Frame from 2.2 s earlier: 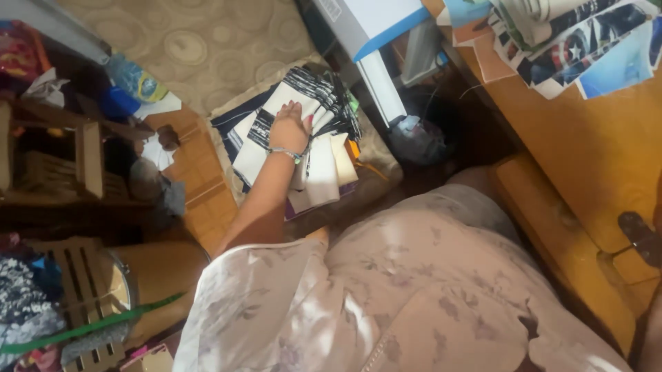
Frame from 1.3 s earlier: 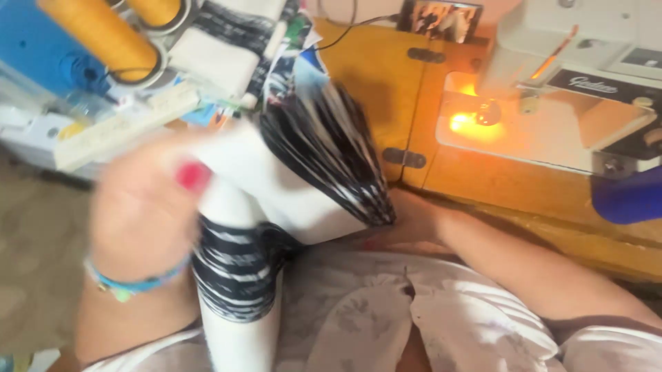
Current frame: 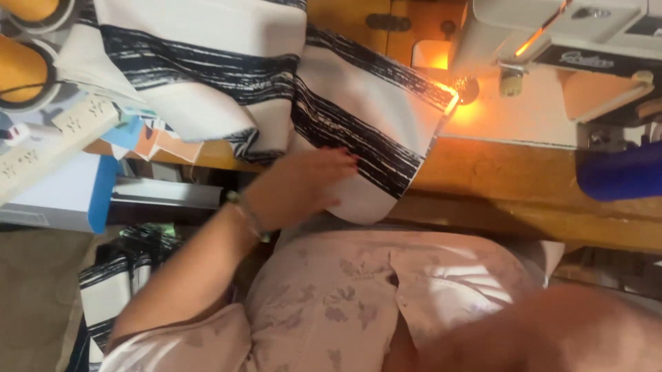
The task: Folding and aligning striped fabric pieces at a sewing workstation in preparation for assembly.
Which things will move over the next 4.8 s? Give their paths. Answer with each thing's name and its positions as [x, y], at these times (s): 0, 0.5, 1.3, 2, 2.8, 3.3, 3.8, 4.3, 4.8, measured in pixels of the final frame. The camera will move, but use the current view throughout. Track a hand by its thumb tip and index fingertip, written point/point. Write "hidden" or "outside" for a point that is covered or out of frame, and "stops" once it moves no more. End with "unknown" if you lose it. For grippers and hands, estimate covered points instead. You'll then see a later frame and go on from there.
black and white striped fabric piece: [290, 98] [307, 124] [317, 113] [307, 121] [315, 129] [329, 148] [343, 150] [344, 153] [319, 134]
left hand: [333, 195]/[352, 161] [358, 201]/[368, 189] [277, 47]/[280, 66] [368, 164]/[369, 156] [353, 176]/[360, 172] [351, 237]/[346, 226] [349, 240]/[350, 234] [220, 195]/[218, 192] [272, 221]/[277, 220]
right hand: [497, 351]/[419, 277] [436, 192]/[431, 160] [397, 177]/[409, 157] [408, 180]/[414, 171] [394, 196]/[391, 180] [379, 235]/[380, 224] [382, 230]/[384, 217] [397, 227]/[390, 216] [353, 222]/[354, 207]

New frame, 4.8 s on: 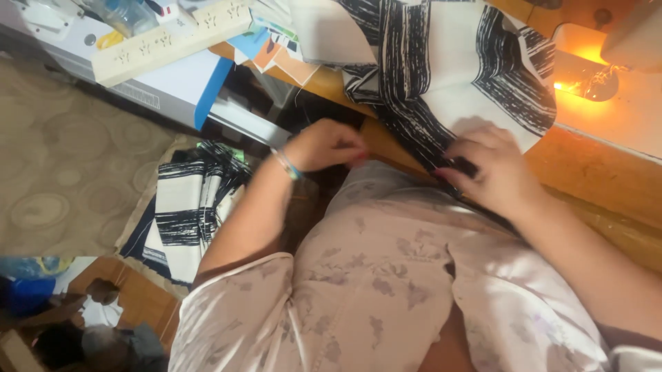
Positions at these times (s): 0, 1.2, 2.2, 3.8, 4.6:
black and white striped fabric piece: [440, 72] [425, 34] [425, 44] [651, 271] [553, 226]
left hand: [355, 154]/[359, 156] [387, 114]/[396, 107] [397, 112]/[401, 112] [569, 210]/[555, 207] [474, 137]/[460, 137]
right hand: [441, 171]/[449, 155] [430, 138]/[437, 129] [402, 135]/[413, 116] outside outside

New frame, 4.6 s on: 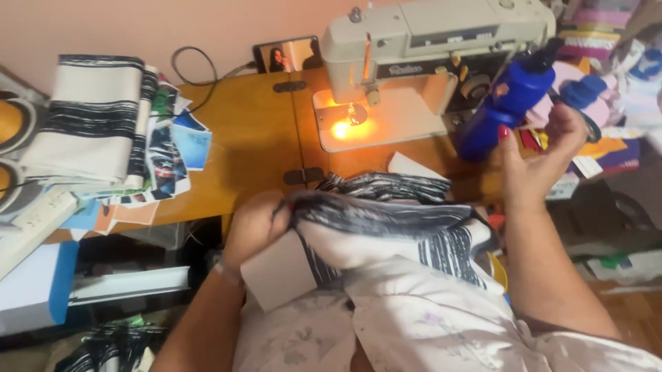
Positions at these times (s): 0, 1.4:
black and white striped fabric piece: [378, 236] [353, 235]
blue plastic water bottle: [506, 104] [483, 188]
left hand: [291, 207]/[285, 211] [287, 190]/[283, 201]
right hand: [503, 132]/[553, 108] [459, 148]/[527, 111]

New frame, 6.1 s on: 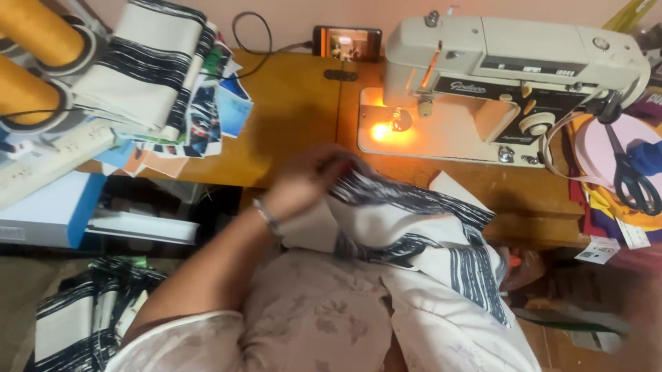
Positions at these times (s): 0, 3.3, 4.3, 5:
black and white striped fabric piece: [414, 227] [386, 246] [375, 230] [374, 231]
left hand: [345, 169]/[354, 168] [282, 182]/[286, 167] [391, 136]/[379, 140] [390, 140]/[382, 140]
right hand: [583, 257]/[593, 234] [584, 248]/[578, 228] [407, 132]/[422, 125] [422, 125]/[430, 124]

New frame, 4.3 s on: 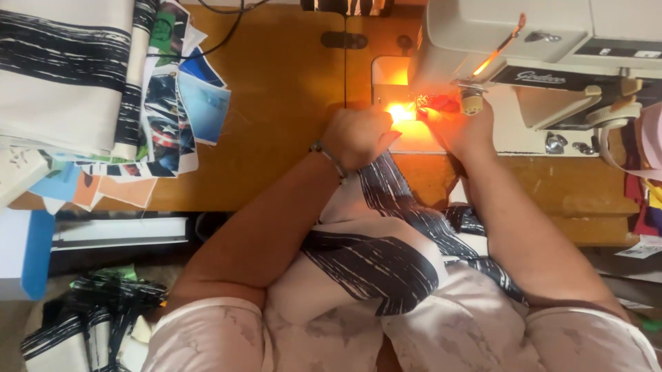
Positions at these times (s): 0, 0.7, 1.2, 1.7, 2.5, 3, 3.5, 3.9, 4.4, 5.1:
black and white striped fabric piece: [383, 248] [382, 253] [382, 251] [383, 250] [379, 252] [373, 240] [375, 283] [377, 299] [376, 295] [377, 305]
left hand: [399, 134]/[383, 135] [398, 140]/[387, 137] [398, 139]/[382, 139] [399, 138]/[382, 139] [394, 144]/[378, 141] [393, 136]/[382, 139] [400, 176]/[402, 184] [398, 209]/[387, 223] [384, 196]/[386, 209] [394, 204]/[387, 206]
right hand: [416, 121]/[434, 111] [436, 114]/[446, 112] [437, 122]/[444, 119] [416, 132]/[418, 126] [483, 111]/[486, 110] [423, 168]/[417, 164] [406, 184]/[411, 163] [397, 207]/[406, 191] [400, 208]/[392, 199] [417, 187]/[402, 176]

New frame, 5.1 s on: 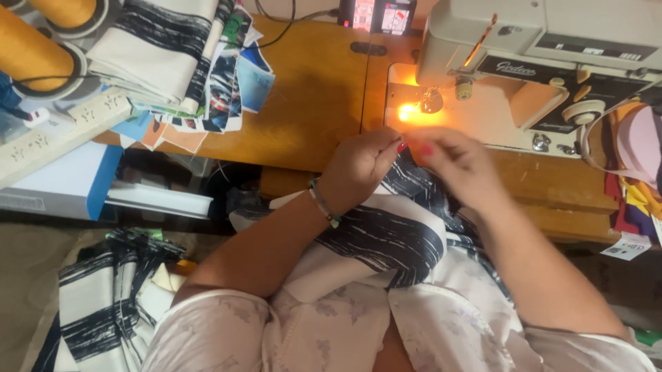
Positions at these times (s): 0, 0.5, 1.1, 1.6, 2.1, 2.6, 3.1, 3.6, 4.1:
left hand: [403, 146]/[398, 152] [401, 147]/[396, 149] [398, 148]/[391, 157] [389, 143]/[385, 160] [387, 136]/[380, 152] [385, 135]/[377, 151] [407, 158]/[398, 168] [405, 151]/[399, 150] [392, 142]/[390, 152]
right hand: [423, 146]/[411, 140] [414, 148]/[406, 156] [408, 167]/[414, 159] [401, 170]/[398, 156] [400, 177]/[396, 162] [410, 187]/[404, 173] [398, 174]/[402, 157] [398, 170]/[407, 150] [404, 174]/[405, 172]

